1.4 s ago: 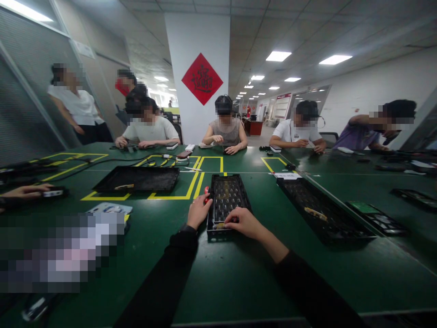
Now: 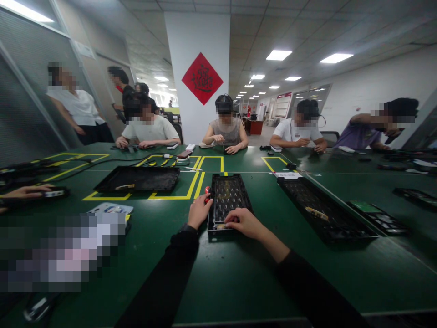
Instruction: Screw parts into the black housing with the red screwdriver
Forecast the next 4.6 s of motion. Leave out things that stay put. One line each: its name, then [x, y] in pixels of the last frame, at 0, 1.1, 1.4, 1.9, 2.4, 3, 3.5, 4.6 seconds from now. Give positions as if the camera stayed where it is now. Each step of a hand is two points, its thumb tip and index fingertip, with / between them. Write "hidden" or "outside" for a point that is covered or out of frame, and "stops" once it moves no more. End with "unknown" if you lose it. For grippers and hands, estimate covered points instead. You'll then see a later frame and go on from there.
right hand: [226, 226]/[226, 224] [226, 226]/[225, 222] [227, 226]/[225, 225] [227, 226]/[225, 225] [226, 225]/[225, 225] [226, 225]/[225, 225] [226, 226]/[225, 225] [219, 223]/[217, 223]

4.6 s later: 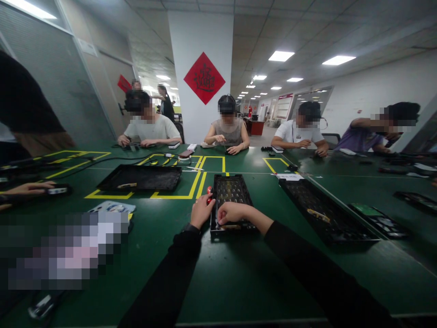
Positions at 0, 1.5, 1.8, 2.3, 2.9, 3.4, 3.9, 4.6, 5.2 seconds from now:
red-handled screwdriver: [209, 198] hidden [208, 200] [205, 198] [233, 190] [234, 193] [233, 195] [231, 194] [228, 195]
right hand: [222, 224]/[220, 223] [221, 223]/[220, 222] [222, 224]/[221, 224] [219, 212]/[223, 214] [229, 191]/[227, 194] [231, 197]/[229, 196] [230, 199]/[225, 195] [230, 200]/[232, 193] [229, 200]/[226, 192]

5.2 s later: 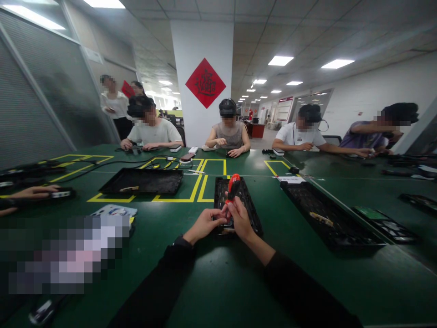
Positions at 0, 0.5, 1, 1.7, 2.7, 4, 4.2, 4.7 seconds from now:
red-handled screwdriver: [229, 199] [229, 199] [231, 199] [230, 200] [231, 201] [225, 208] stops
left hand: [227, 221]/[228, 222] [228, 222]/[226, 220] [228, 223]/[226, 221] [227, 223]/[224, 221] [225, 221]/[226, 220] [216, 201]/[216, 197] stops
right hand: [230, 204]/[227, 196] [232, 202]/[226, 198] [229, 205]/[228, 194] [228, 206]/[226, 196] [231, 199]/[229, 194] [221, 189]/[225, 188] [221, 191]/[225, 189] [223, 187]/[227, 188]

